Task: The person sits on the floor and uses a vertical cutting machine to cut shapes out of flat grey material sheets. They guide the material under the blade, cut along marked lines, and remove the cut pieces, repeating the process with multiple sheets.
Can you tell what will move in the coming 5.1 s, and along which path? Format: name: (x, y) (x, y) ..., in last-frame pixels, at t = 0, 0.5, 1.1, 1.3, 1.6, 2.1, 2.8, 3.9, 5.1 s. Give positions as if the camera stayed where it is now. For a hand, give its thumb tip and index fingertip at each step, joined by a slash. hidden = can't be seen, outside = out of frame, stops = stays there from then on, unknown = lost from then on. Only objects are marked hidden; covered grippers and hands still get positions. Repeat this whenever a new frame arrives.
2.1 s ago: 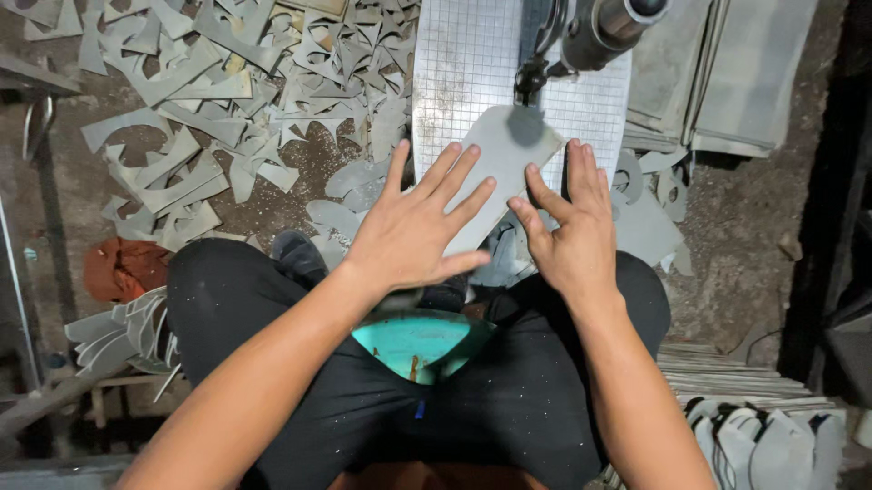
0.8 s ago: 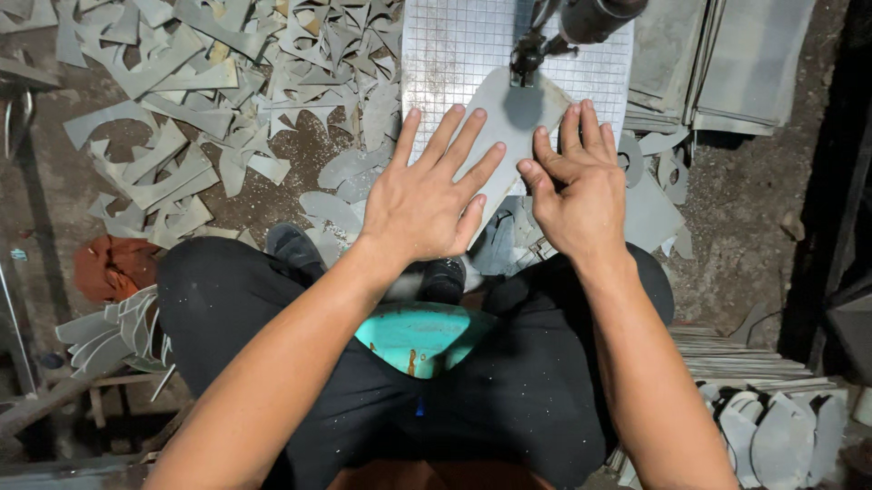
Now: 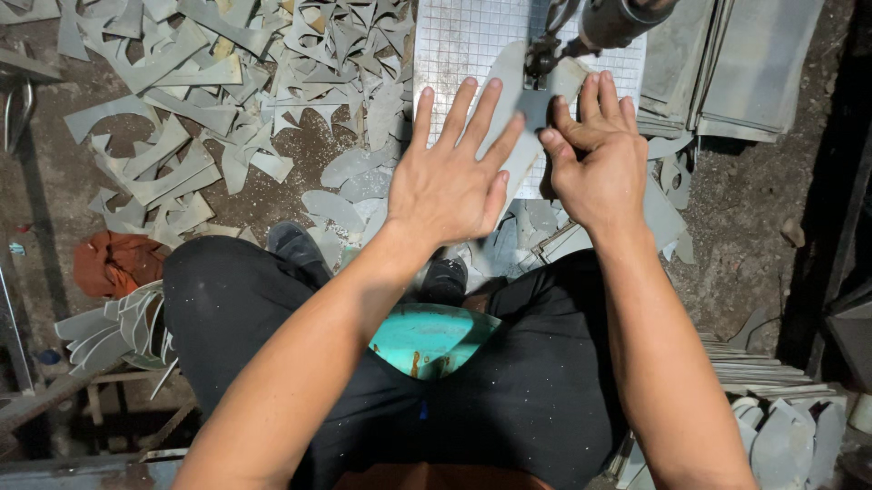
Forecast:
small grey sheet: (507, 120) (510, 98) (508, 75) (508, 64) (500, 56) (502, 47) (493, 71) (489, 39) (475, 20)
left hand: (506, 179)/(514, 110) (524, 167)/(506, 72) (537, 144)/(506, 52) (541, 140)/(504, 51) (545, 131)/(502, 45) (551, 114)/(493, 43) (478, 173)/(475, 87) (494, 146)/(479, 68) (516, 128)/(479, 57)
right hand: (545, 136)/(554, 102) (549, 117)/(557, 81) (555, 99)/(560, 63) (560, 113)/(571, 65) (546, 190)/(565, 140) (543, 196)/(556, 142) (518, 168)/(544, 134) (533, 132)/(555, 99) (560, 90)/(586, 61)

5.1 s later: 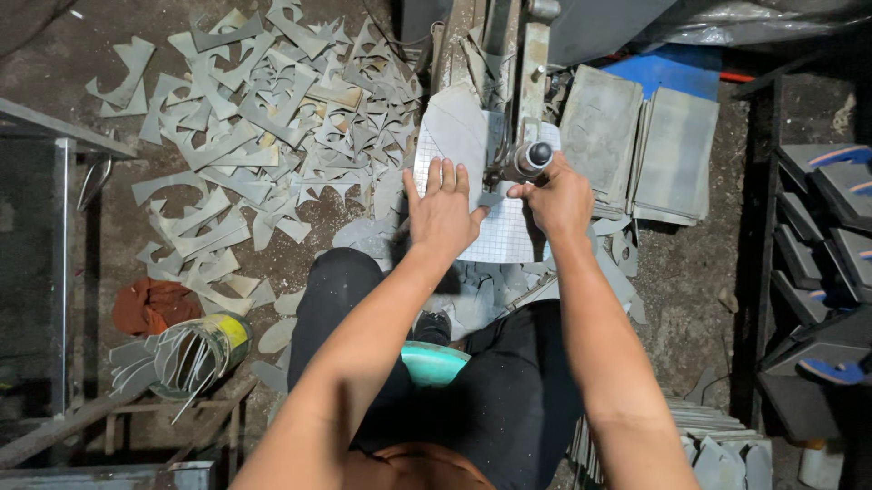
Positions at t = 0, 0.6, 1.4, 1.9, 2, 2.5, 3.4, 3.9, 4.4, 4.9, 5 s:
small grey sheet: (455, 143) (450, 138) (438, 137) (425, 152) (423, 156) (419, 182) (432, 195) (432, 188) (434, 179) stops
left hand: (484, 212)/(458, 165) (458, 210)/(451, 174) (460, 209)/(485, 151) (467, 213)/(468, 145) (470, 212)/(463, 144) (480, 209)/(443, 150) (463, 226)/(459, 186) (467, 216)/(462, 178) (468, 207)/(463, 167) stops
right hand: (512, 189)/(529, 172) (536, 167)/(543, 147) (545, 144)/(542, 141) (485, 226)/(506, 207) (481, 227)/(502, 211) (496, 212)/(503, 202) (500, 221)/(504, 199) (505, 217)/(506, 194) (506, 209)/(507, 193) (503, 200)/(511, 189) (503, 198)/(512, 186)

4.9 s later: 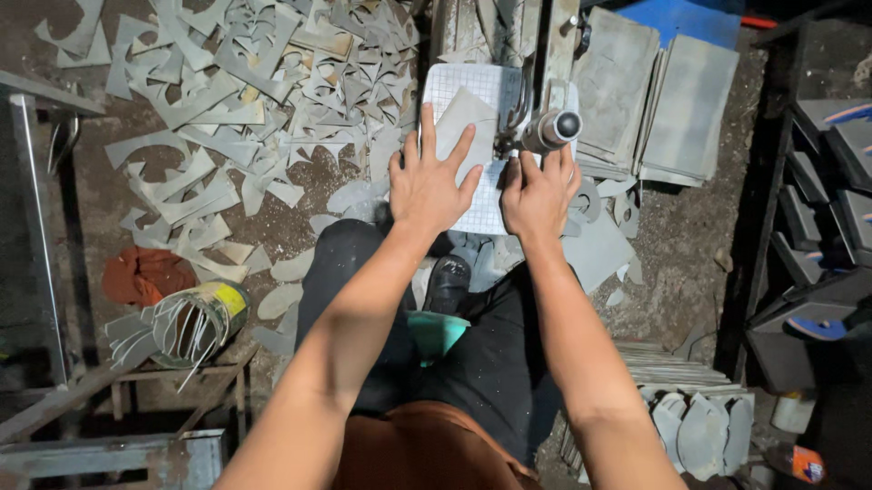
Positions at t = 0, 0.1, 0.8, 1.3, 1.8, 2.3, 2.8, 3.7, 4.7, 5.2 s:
small grey sheet: (437, 142) (438, 139) (443, 127) (318, 88) hidden hidden hidden hidden hidden hidden
curved grey cut-out piece: hidden hidden (468, 138) (464, 167) (454, 186) hidden hidden hidden hidden hidden
large rectangular grey sheet: (593, 250) (593, 250) (593, 250) (593, 250) (593, 250) (593, 250) (571, 264) (513, 299) (392, 197) (376, 146)
left hand: (477, 169)/(470, 126) (477, 169)/(470, 125) (465, 146)/(437, 97) (322, 84)/(270, 81) (449, 174)/(434, 132) (396, 280)/(382, 268) (345, 313)/(337, 309) (419, 345)/(411, 309) (328, 242)/(301, 222) (335, 161)/(264, 103)
right hand: (512, 166)/(520, 153) (512, 164)/(522, 150) (511, 173)/(517, 165) (435, 238)/(455, 195) (435, 255)/(459, 214) (626, 279)/(617, 288) (561, 277)/(579, 296) (473, 368)/(468, 361) (510, 233)/(525, 205) (486, 221)/(534, 212)

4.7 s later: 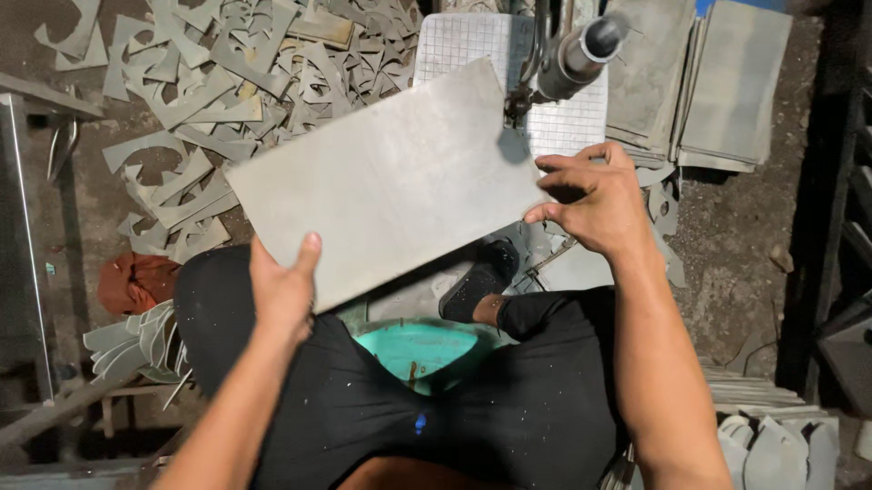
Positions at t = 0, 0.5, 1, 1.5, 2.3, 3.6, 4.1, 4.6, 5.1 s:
large rectangular grey sheet: (388, 184) (367, 123) (367, 97) (365, 86) (369, 67) (352, 105) (361, 148) stops
left hand: (315, 236)/(287, 215) (320, 140)/(236, 75) (456, 196)/(464, 101) (454, 184)/(466, 87) (460, 171)/(466, 72) (482, 160)/(444, 75) (496, 161)/(436, 93) (503, 153)/(450, 94) (502, 139)/(456, 83)
right hand: (528, 221)/(544, 186) (498, 207)/(556, 193) (485, 197)/(548, 194) (483, 187)/(547, 191) (489, 170)/(548, 179) (506, 150)/(558, 148) (528, 163)/(536, 138) (519, 160)/(524, 133) (522, 150)/(524, 121)

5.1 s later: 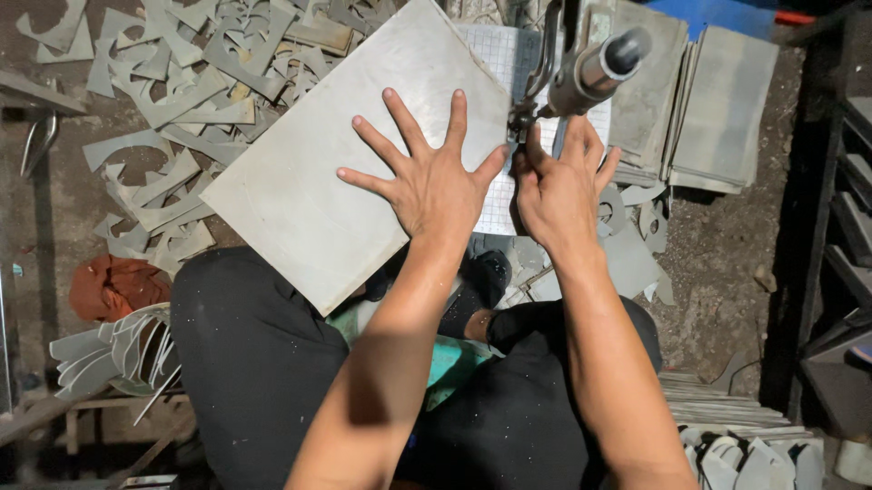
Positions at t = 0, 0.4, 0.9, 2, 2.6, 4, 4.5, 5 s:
large rectangular grey sheet: (362, 155) (364, 145) (381, 154) (544, 274) (556, 261) (568, 225) (574, 203) (587, 177)
left hand: (504, 152)/(459, 95) (505, 146)/(463, 86) (505, 147)/(454, 83) (477, 259)/(479, 192) (488, 251)/(485, 187) (496, 203)/(496, 133) (511, 193)/(497, 111) (532, 188)/(494, 97)
right hand: (523, 164)/(525, 135) (525, 169)/(531, 130) (519, 156)/(545, 123) (519, 240)/(526, 203) (527, 234)/(535, 197) (548, 173)/(552, 143) (552, 157)/(558, 122) (557, 135)/(575, 113)

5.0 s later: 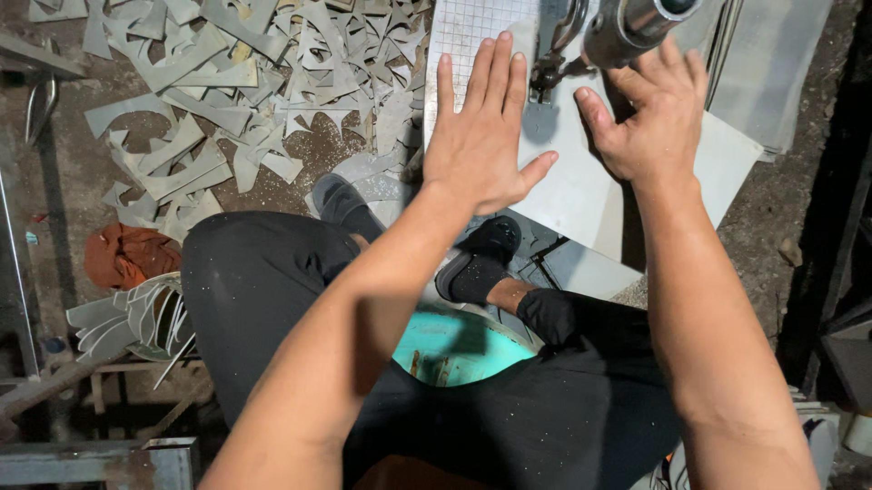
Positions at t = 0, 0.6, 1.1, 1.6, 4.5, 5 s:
large rectangular grey sheet: (613, 143) (618, 123) (595, 110) (598, 86) (488, 37) (462, 47)
left hand: (552, 155)/(513, 54) (515, 115)/(521, 41) (517, 80)/(524, 35) (523, 61)/(515, 51) (518, 140)/outside (526, 129)/(459, 1)
right hand: (582, 97)/(602, 71) (577, 121)/(587, 83) (588, 97)/(594, 66) (591, 77)/(592, 54) unknown

